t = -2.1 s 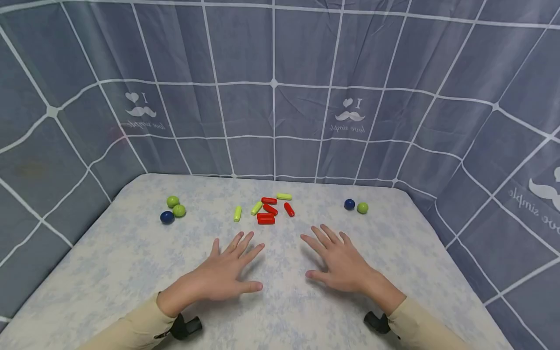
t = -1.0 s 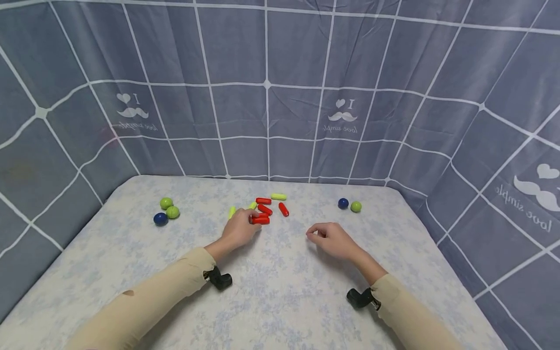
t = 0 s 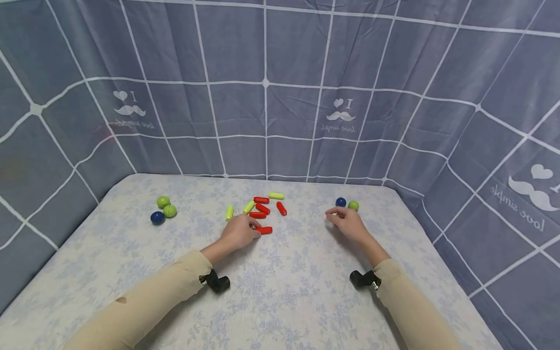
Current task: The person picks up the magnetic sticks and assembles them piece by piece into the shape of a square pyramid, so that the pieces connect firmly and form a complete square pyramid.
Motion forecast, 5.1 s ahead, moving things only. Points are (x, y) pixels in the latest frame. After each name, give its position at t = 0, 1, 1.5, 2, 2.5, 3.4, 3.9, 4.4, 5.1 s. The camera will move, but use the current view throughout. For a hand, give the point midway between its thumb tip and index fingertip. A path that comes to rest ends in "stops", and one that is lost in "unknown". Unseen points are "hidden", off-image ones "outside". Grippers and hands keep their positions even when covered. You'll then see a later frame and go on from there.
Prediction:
blue magnetic ball: (340, 202) (340, 202) (340, 202) (339, 202) (338, 203) (329, 213) (317, 220) (308, 226) (301, 231)
right hand: (323, 215) (339, 198) (338, 199) (338, 200) (336, 201) (328, 210) (315, 219) (305, 226) (297, 231)

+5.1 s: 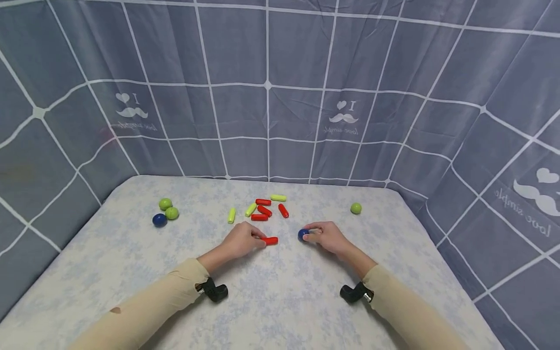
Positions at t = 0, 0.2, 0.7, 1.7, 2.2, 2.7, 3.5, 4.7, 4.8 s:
red magnetic stick: (270, 241) (272, 240) (276, 239) (282, 239) stops
left hand: (263, 243) (266, 242) (270, 240) (276, 236) (255, 233) (233, 229) (192, 218) (156, 215) (155, 215)

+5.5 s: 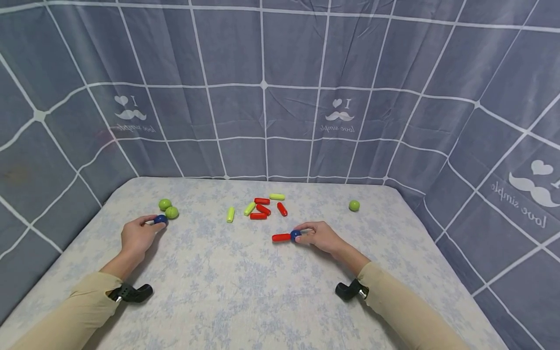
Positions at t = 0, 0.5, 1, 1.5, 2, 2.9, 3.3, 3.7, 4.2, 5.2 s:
blue magnetic ball: (161, 221) (172, 224) (196, 227) (223, 234) (242, 238) (266, 238) (266, 239) (268, 243) (278, 251) (289, 255)
left hand: (154, 221) (166, 223) (191, 225) (219, 232) (240, 237) (264, 238) (264, 239) (267, 245) (275, 256) (283, 261)

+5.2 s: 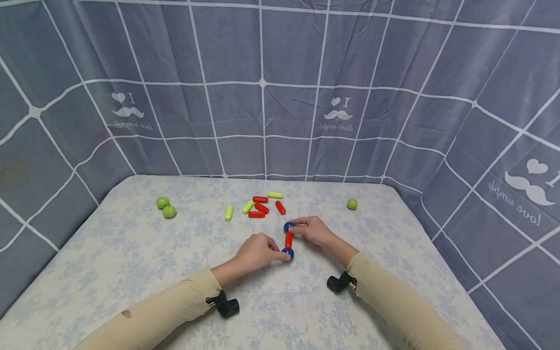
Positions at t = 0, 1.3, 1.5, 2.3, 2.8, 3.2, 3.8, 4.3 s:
yellow-green magnetic stick: (228, 213) (228, 213) (228, 213) (228, 212) (229, 211) (230, 211) (232, 213) (240, 219)
left hand: (282, 259) (239, 230) (234, 224) (226, 213) (226, 218) (225, 217) (225, 218) (233, 222)

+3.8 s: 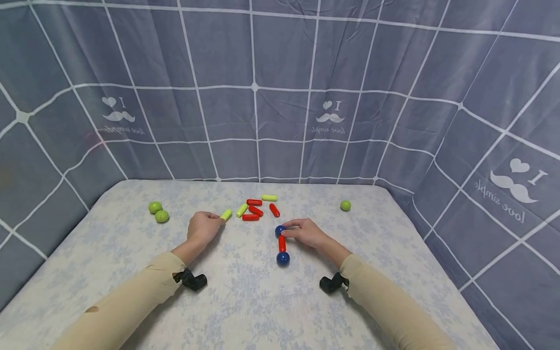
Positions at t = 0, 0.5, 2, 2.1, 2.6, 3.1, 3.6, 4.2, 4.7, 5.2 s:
yellow-green magnetic stick: (226, 216) (234, 222) (267, 232) stops
left hand: (219, 221) (227, 225) (259, 233) (260, 233) (248, 228) (222, 222) (199, 215) (170, 209) (154, 212) (153, 213)

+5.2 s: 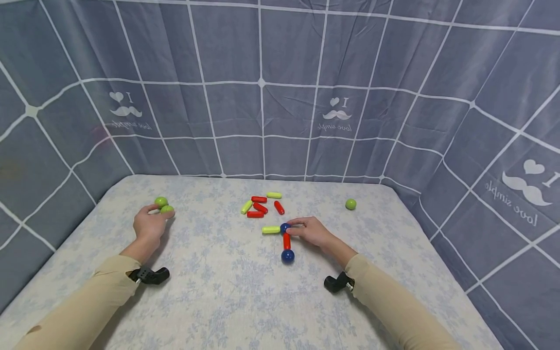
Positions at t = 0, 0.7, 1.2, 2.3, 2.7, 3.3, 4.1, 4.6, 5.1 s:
green magnetic ball: (167, 211) (169, 212) (184, 214) (239, 228) (250, 229) (256, 230) stops
left hand: (159, 209) (164, 212) (179, 213) (236, 228) (248, 229) (254, 229) (254, 228) (277, 249) (285, 261)

